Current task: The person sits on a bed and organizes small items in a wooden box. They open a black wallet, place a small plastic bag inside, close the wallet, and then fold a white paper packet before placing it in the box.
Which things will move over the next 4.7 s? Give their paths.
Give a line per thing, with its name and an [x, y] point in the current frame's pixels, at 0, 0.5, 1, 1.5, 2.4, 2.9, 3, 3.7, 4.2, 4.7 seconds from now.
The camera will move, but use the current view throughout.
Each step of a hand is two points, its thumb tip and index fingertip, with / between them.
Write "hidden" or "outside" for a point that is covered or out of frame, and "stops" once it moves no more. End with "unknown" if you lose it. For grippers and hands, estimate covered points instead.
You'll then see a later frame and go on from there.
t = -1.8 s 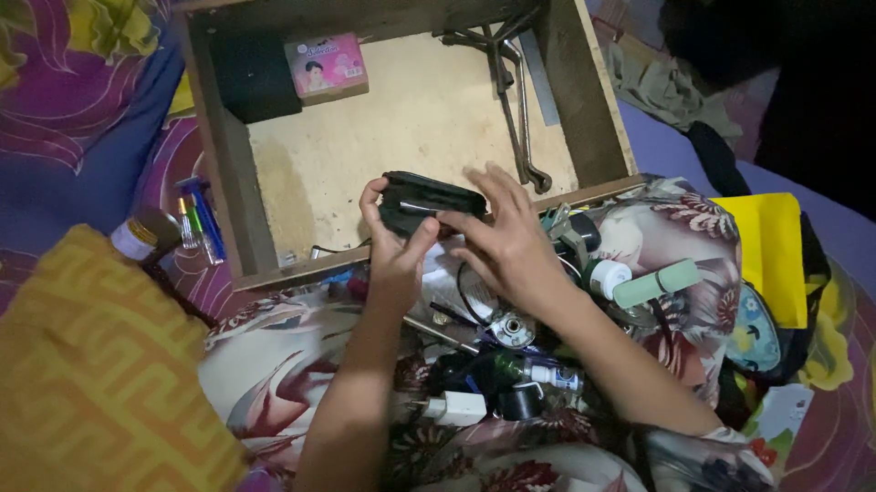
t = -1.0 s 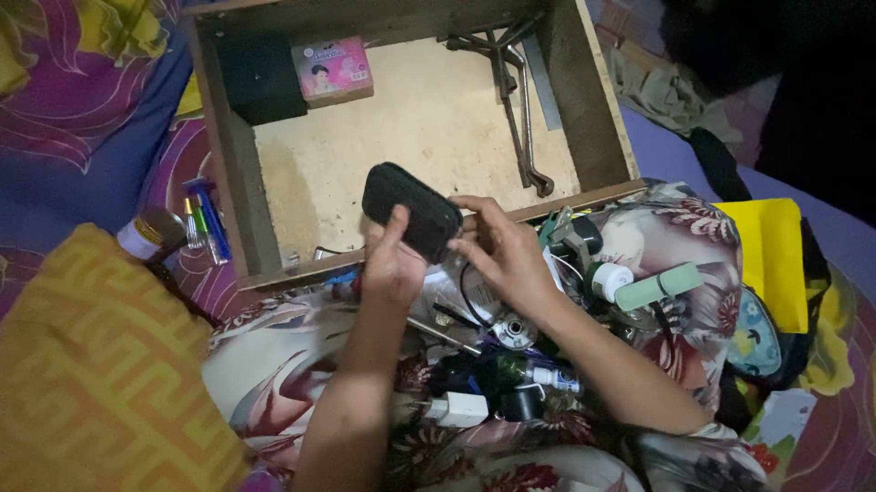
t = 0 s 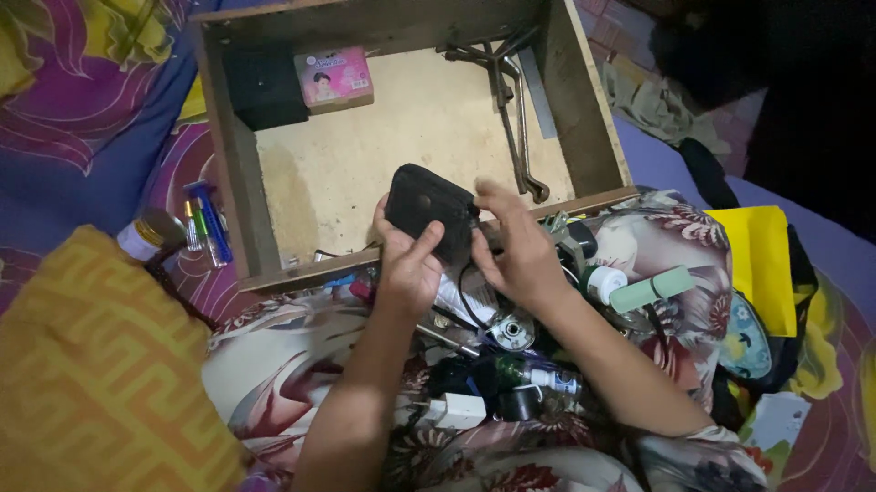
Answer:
black zip wallet: [433, 212] [443, 213] [450, 223] [445, 222] [469, 246] [469, 251] [471, 250] [470, 238] [470, 248] [485, 257]
left hand: [436, 223]/[388, 194] [450, 232]/[399, 198] [463, 259]/[416, 193] [435, 235]/[416, 178] [489, 314]/[453, 201] [481, 310]/[456, 199] [482, 311]/[458, 197] [479, 296]/[428, 189] [490, 294]/[467, 197] [499, 313]/[479, 203]
right hand: [473, 228]/[473, 203] [497, 225]/[492, 203] [501, 242]/[499, 196] [477, 277]/[469, 223] [496, 287]/[483, 241] [493, 274]/[489, 231] [495, 272]/[491, 228] [485, 255]/[490, 219] [490, 259]/[492, 220] [513, 232]/[521, 178]

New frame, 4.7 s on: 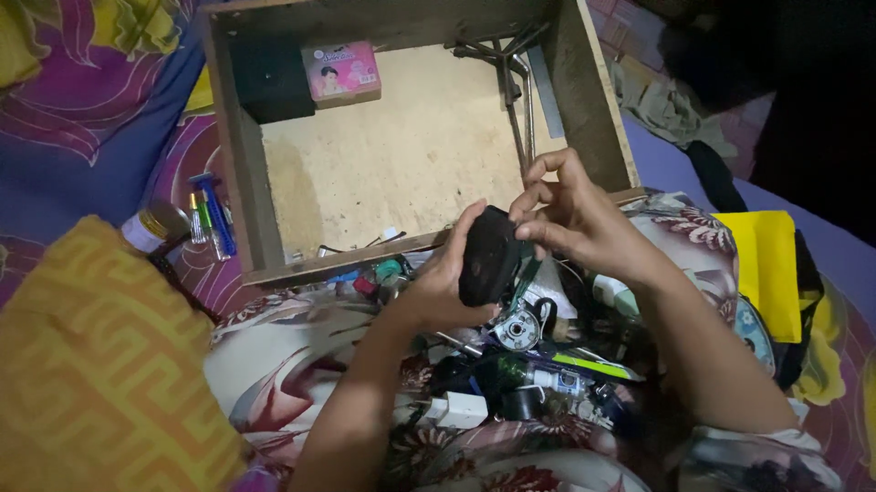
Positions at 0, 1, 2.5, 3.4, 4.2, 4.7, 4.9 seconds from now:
black zip wallet: [490, 256] [488, 255] [468, 240] [470, 252] [456, 249] stops
left hand: [502, 313]/[484, 202] [502, 298]/[477, 199] [507, 279]/[448, 203] [513, 275]/[463, 206] [463, 259]/[456, 210] [463, 255]/[446, 202] [465, 256]/[450, 205]
right hand: [519, 232]/[528, 177] [514, 258]/[515, 190] [495, 253]/[497, 209] [492, 244]/[484, 235] [461, 232]/[463, 220] [463, 232]/[455, 208] [461, 230]/[458, 212]

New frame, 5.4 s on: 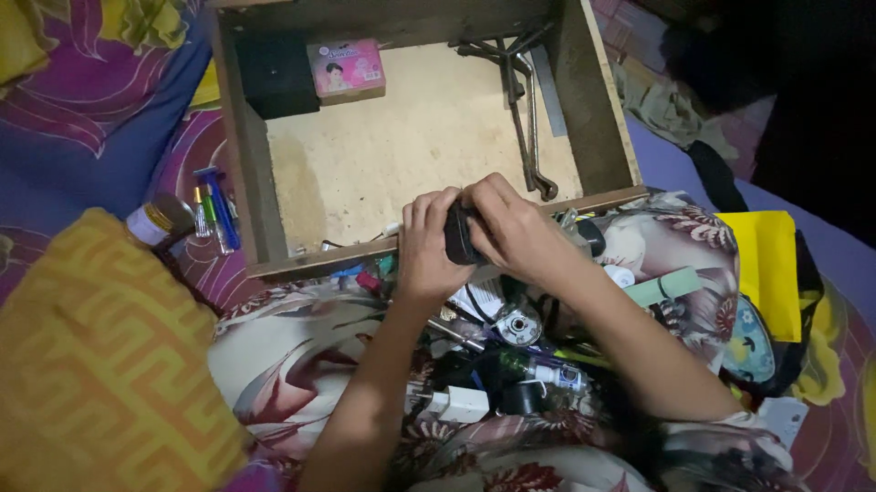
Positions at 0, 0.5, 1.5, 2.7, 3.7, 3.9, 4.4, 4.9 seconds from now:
left hand: [473, 250]/[461, 188] [497, 277]/[458, 188] [447, 220]/[453, 217] [437, 219]/[447, 223] [459, 225]/[453, 214] [449, 217]/[444, 213] [500, 271]/[457, 184] [464, 249]/[456, 180]
right hand: [470, 221]/[463, 204] [472, 213]/[470, 204] [476, 217]/[455, 216] [466, 240]/[461, 215] [487, 230]/[464, 224] [476, 232]/[465, 231] [472, 199]/[475, 191] [460, 199]/[463, 203]

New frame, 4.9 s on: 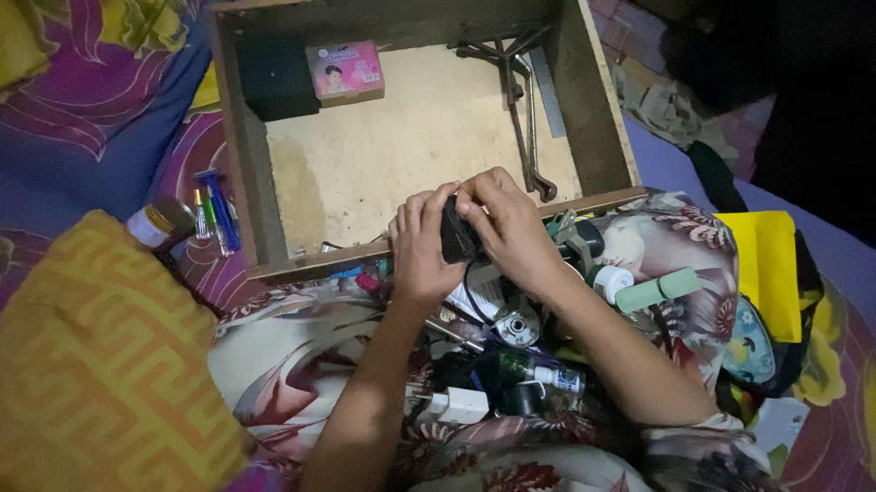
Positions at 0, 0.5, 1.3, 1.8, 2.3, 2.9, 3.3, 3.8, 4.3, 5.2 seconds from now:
black zip wallet: [460, 230] [380, 210] [364, 66] [355, 67] [353, 63] stops
white paper packet: [478, 294] [478, 294] [478, 294] [478, 294] [478, 294] [478, 294] [478, 294] [497, 283] [511, 278] [545, 288]
left hand: [464, 251]/[455, 183] [364, 207]/[333, 163] [382, 174]/[345, 166] [393, 178]/[357, 167] [390, 174]/[351, 167] [383, 180]/[367, 158] [451, 248]/[462, 238] [467, 279]/[482, 251] [475, 294]/[483, 252] [479, 275]/[493, 243]
right hand: [459, 202]/[462, 206] [412, 230]/[409, 213] [391, 68]/[406, 52] [366, 80]/[394, 52] [367, 82]/[397, 49] [494, 234]/[480, 235] [563, 273]/[562, 264] [539, 285]/[548, 241] [536, 288]/[559, 248] [573, 304]/[592, 273]

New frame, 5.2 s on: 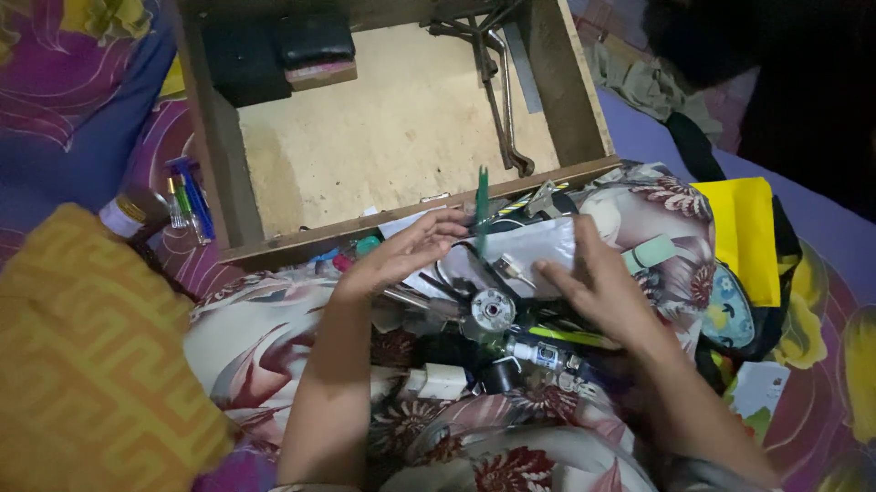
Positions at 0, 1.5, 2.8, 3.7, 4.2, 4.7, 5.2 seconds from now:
white paper packet: [517, 260] [583, 216] [464, 284] [439, 257] [435, 239] [424, 231] [415, 228]
left hand: [447, 248]/[462, 216] [422, 258]/[457, 191] [466, 333]/[450, 207] [452, 260]/[389, 190] [452, 251]/[378, 188] [448, 240]/[362, 189] [439, 233]/[341, 204]
right hand: [543, 273]/[561, 242] [637, 289]/[669, 238] [505, 311]/[511, 316] [491, 266]/[488, 270] [495, 236]/[488, 235] [485, 225]/[475, 225] [446, 260]/[440, 242]

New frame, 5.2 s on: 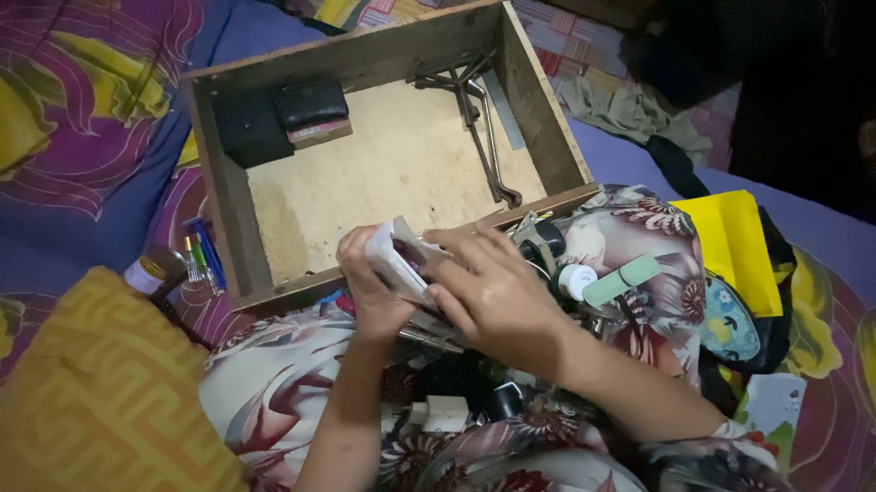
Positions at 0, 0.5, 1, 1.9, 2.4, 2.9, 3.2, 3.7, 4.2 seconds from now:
white paper packet: [407, 262] [385, 279] [377, 284] [368, 281] [375, 276] [395, 263] [405, 255] [403, 255] [399, 266]
left hand: [427, 266]/[332, 247] [426, 262]/[327, 263] [424, 265]/[324, 284] [429, 268]/[335, 265] [376, 279]/[346, 262] [417, 277]/[349, 260] [429, 257]/[366, 247] [427, 256]/[363, 248] [427, 292]/[358, 259]
right hand: [427, 290]/[422, 274] [416, 312]/[411, 310] [427, 314]/[401, 311] [403, 321]/[413, 316] [401, 284]/[410, 291] [420, 276]/[428, 283] [435, 268]/[445, 269] [431, 269]/[440, 273] [414, 292]/[418, 278]

